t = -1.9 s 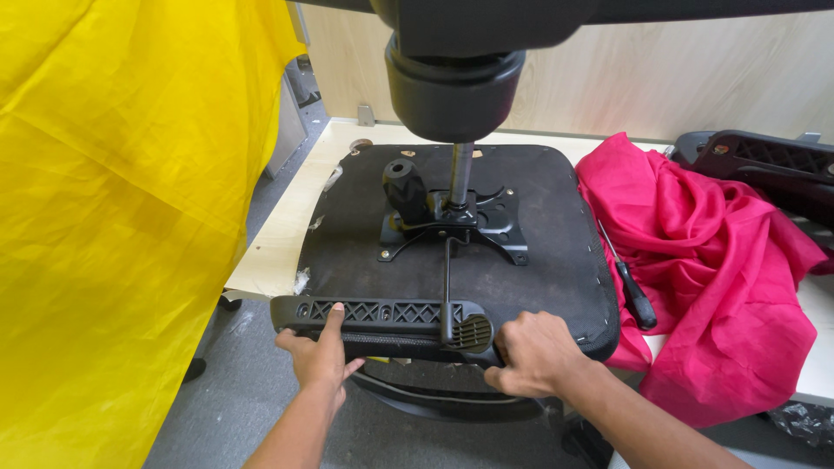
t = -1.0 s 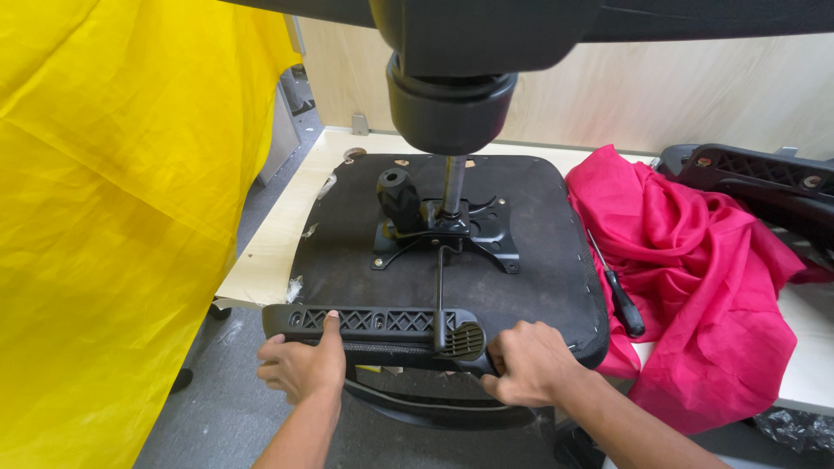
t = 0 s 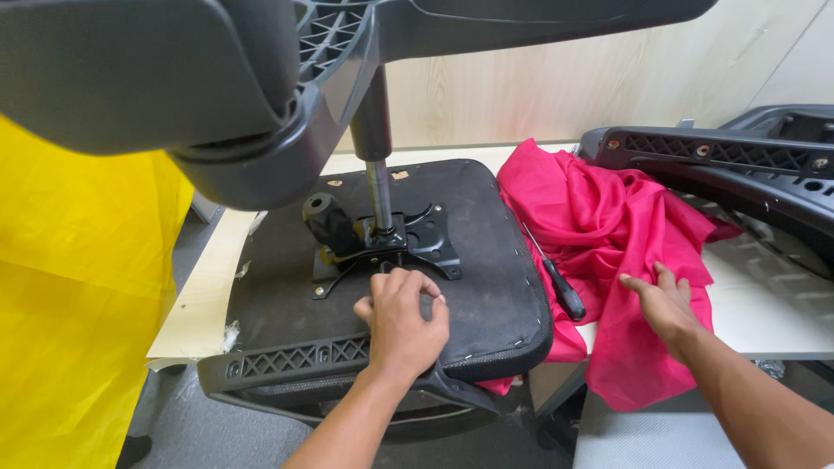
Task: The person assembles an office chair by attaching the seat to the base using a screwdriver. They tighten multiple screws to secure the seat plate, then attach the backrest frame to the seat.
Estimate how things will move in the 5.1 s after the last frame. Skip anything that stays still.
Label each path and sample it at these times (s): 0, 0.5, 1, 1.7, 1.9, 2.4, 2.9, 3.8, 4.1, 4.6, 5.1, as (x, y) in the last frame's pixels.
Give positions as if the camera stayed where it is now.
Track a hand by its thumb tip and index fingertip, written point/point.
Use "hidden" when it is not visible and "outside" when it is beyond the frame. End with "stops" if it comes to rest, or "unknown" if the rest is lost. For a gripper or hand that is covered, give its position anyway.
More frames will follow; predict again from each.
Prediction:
pink cloth: (615, 248) (608, 225) (583, 205) (594, 207) (599, 210) (591, 215) (591, 215) (578, 225) (565, 234) (559, 227) (549, 230)
small metal screw: hidden hidden hidden hidden hidden hidden (639, 238) (483, 255) (478, 279) (460, 266) (441, 251)
left hand: (439, 302)/(433, 293) (473, 283)/(468, 278) (550, 261)/(502, 196) (570, 284)/(555, 206) (571, 269)/(556, 207) (549, 266)/(539, 236) (504, 272)/(501, 268) (389, 278)/(393, 270) (360, 306)/(366, 297) (360, 308)/(368, 305) (357, 307)/(367, 304)
right hand: (623, 276)/(661, 260) (574, 258)/(596, 225) (554, 208)/(538, 198) (643, 267)/(645, 267) (628, 278)/(638, 283) (629, 274)/(632, 275) (642, 236)/(638, 234) (487, 255)/(484, 257) (478, 280)/(478, 276) (495, 267)/(492, 270) (448, 252)/(449, 252)

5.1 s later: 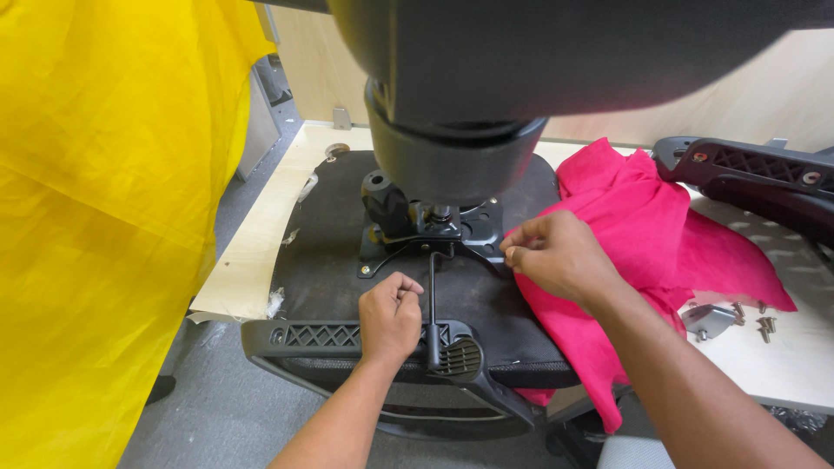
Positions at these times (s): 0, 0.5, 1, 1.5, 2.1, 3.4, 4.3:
pink cloth: (636, 248) (629, 252) (626, 264) (656, 257) (630, 277) (644, 263) (653, 261)
small metal screw: (506, 250) hidden hidden hidden hidden hidden (515, 323)
left hand: (408, 294)/(418, 293) (405, 296)/(416, 297) (398, 293)/(408, 288) (357, 284)/(372, 274) (384, 285)/(391, 278) (406, 294)/(416, 292) (414, 308)/(422, 304)
right hand: (514, 253)/(513, 252) (590, 258)/(596, 266) (628, 184)/(634, 176) (529, 221)/(542, 212) (604, 219)/(627, 217) (632, 320)/(611, 304) (524, 323)/(518, 316)

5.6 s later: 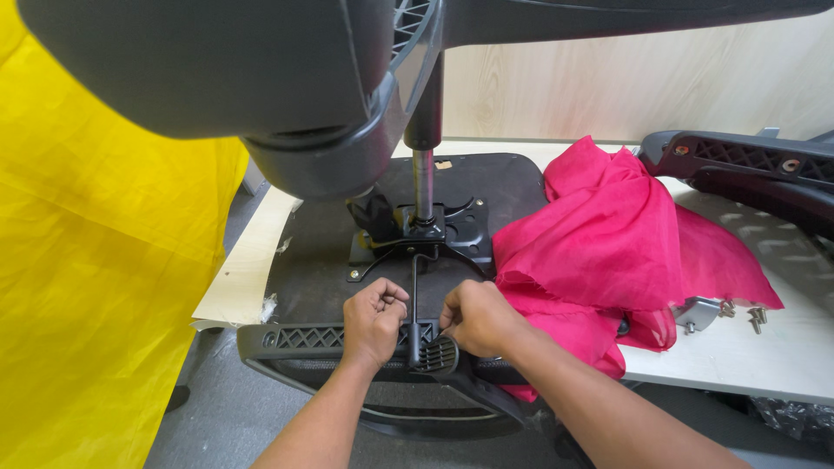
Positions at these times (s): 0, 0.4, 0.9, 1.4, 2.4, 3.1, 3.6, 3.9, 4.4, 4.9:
pink cloth: (612, 248) (620, 245) (635, 240) (662, 237) (667, 241) stops
black-handled screwdriver: hidden hidden hidden (603, 295) (587, 206) (479, 282) (470, 278) stops
left hand: (397, 307)/(405, 303) (395, 306)/(404, 302) (396, 305)/(404, 300) (397, 303)/(405, 300) (430, 330)/(412, 279) (438, 336)/(422, 286) stops
right hand: (451, 334)/(450, 327) (513, 292)/(507, 263) (612, 260)/(609, 249) (670, 258)/(670, 234) (588, 203)/(605, 193) (489, 280)/(489, 260) (477, 277)/(480, 253) stops

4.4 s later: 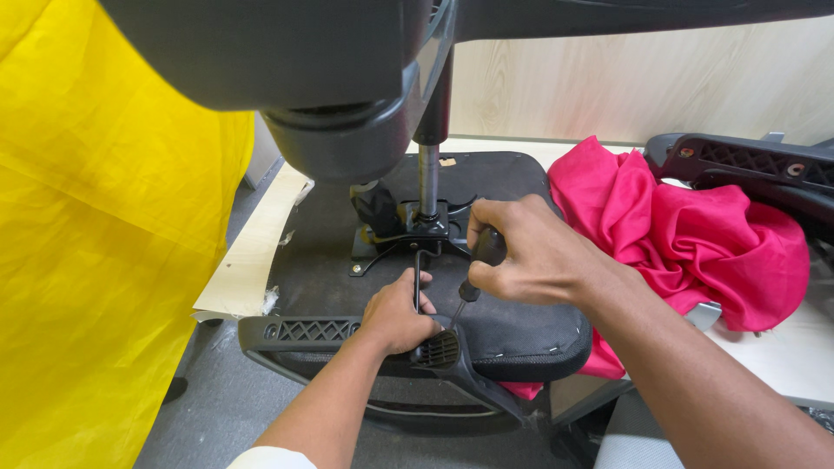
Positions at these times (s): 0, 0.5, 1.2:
black-handled screwdriver: (477, 272) (478, 273) (459, 278)
right hand: (482, 269)/(487, 248) (484, 269)/(490, 250) (440, 256)/(467, 242)

